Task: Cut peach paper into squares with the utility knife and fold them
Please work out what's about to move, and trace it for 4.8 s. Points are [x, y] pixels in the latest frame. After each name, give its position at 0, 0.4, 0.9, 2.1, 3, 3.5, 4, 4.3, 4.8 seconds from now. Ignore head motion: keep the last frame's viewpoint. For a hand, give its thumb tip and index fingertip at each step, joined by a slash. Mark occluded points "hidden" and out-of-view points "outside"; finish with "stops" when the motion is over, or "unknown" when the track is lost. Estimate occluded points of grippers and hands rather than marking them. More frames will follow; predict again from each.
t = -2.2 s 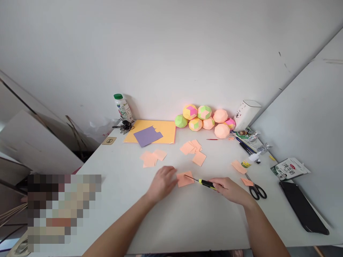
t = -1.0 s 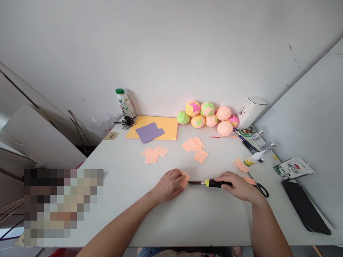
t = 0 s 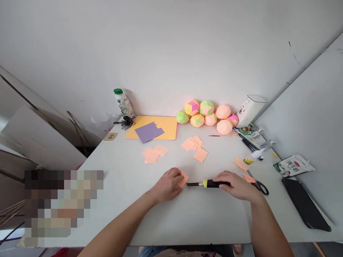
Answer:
left hand: [179, 187]/[181, 187] [178, 186]/[181, 187] [178, 185]/[180, 188] [178, 182]/[179, 189] [180, 183]/[180, 188] [179, 183]/[180, 188] [178, 182]/[180, 186] [178, 181]/[181, 185] [186, 194]/[187, 178]

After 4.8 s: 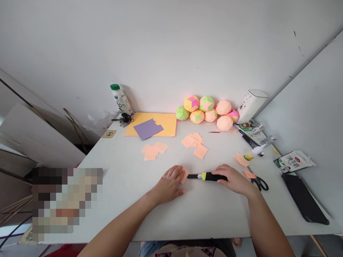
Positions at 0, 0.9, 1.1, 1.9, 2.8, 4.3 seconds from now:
black and yellow utility knife: [207, 176] [207, 176] [204, 175] [201, 172] [195, 168] [204, 183]
right hand: [218, 180]/[211, 175] [217, 180]/[210, 174] [215, 179]/[207, 173] [212, 175]/[204, 170] [205, 173]/[198, 167] [216, 183]/[207, 181]

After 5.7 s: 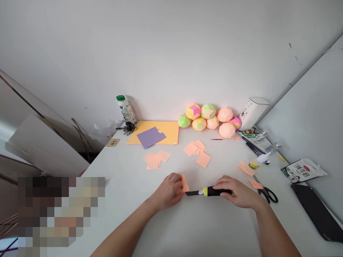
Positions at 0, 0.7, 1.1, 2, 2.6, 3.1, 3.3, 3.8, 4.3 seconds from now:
black and yellow utility knife: [209, 191] [210, 190] [210, 189] [207, 190] [205, 188] [206, 186] [205, 185] [204, 183] [200, 179]
left hand: [180, 193]/[179, 195] [184, 186]/[183, 192] [186, 193]/[189, 189] [194, 218]/[192, 184] stops
right hand: [222, 193]/[212, 189] [222, 193]/[213, 189] [223, 194]/[214, 188] [220, 196]/[210, 189] [218, 192]/[207, 186] [218, 191]/[208, 185] [217, 191]/[208, 184] [214, 187]/[206, 181] [211, 186]/[203, 179]

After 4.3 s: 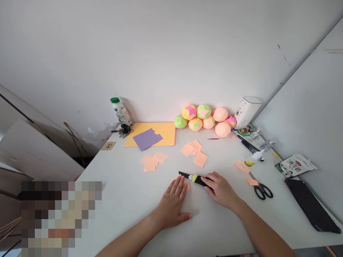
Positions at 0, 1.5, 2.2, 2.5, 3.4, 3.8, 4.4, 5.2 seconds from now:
black and yellow utility knife: [198, 179] [207, 175] [211, 182] [208, 190] [206, 185] stops
folded peach paper piece: [187, 186] [183, 189] [181, 184] [180, 184] [178, 184] [178, 185] [180, 184] [179, 180]
left hand: [192, 217]/[189, 183] [185, 197]/[185, 188] [181, 189]/[182, 179] [179, 186]/[182, 181] [181, 186]/[181, 185] [181, 187]/[180, 183] [177, 187]/[179, 187] [171, 177]/[174, 176]
right hand: [208, 185]/[200, 179] [217, 180]/[211, 175] [223, 185]/[214, 181] [221, 191]/[211, 188] [218, 188]/[210, 185] stops

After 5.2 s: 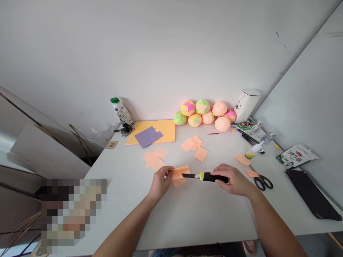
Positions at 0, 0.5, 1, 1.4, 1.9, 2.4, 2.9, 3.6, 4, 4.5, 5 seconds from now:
folded peach paper piece: [180, 173] [185, 178] [187, 178] stops
left hand: [172, 171]/[175, 171] [173, 179]/[182, 178] [190, 198]/[191, 175] [192, 202]/[191, 175] unknown
right hand: [218, 179]/[210, 176] [216, 181]/[209, 178] [217, 181]/[208, 178] [217, 179]/[209, 176] [219, 177]/[210, 174] [218, 175]/[210, 173] [216, 175]/[208, 172] [216, 175]/[207, 172] [216, 174]/[208, 172] [213, 173]/[204, 171] [212, 172]/[203, 170]

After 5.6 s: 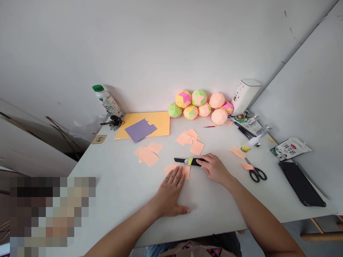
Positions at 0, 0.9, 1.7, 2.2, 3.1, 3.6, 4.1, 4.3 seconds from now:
black and yellow utility knife: [193, 161] [205, 152] [204, 159] [202, 168] [204, 175] stops
folded peach paper piece: [185, 172] [160, 156] stops
folded peach paper square: [197, 148] [197, 148] [182, 172] [179, 171] stops
left hand: [190, 212]/[186, 173] [158, 161]/[157, 155] [180, 183]/[183, 177] [180, 179]/[182, 167] [178, 178]/[180, 171] [178, 177]/[179, 175] stops
right hand: [205, 165]/[196, 162] [214, 158]/[208, 154] [215, 163]/[207, 160] [213, 169]/[205, 168] [215, 174]/[208, 174] stops

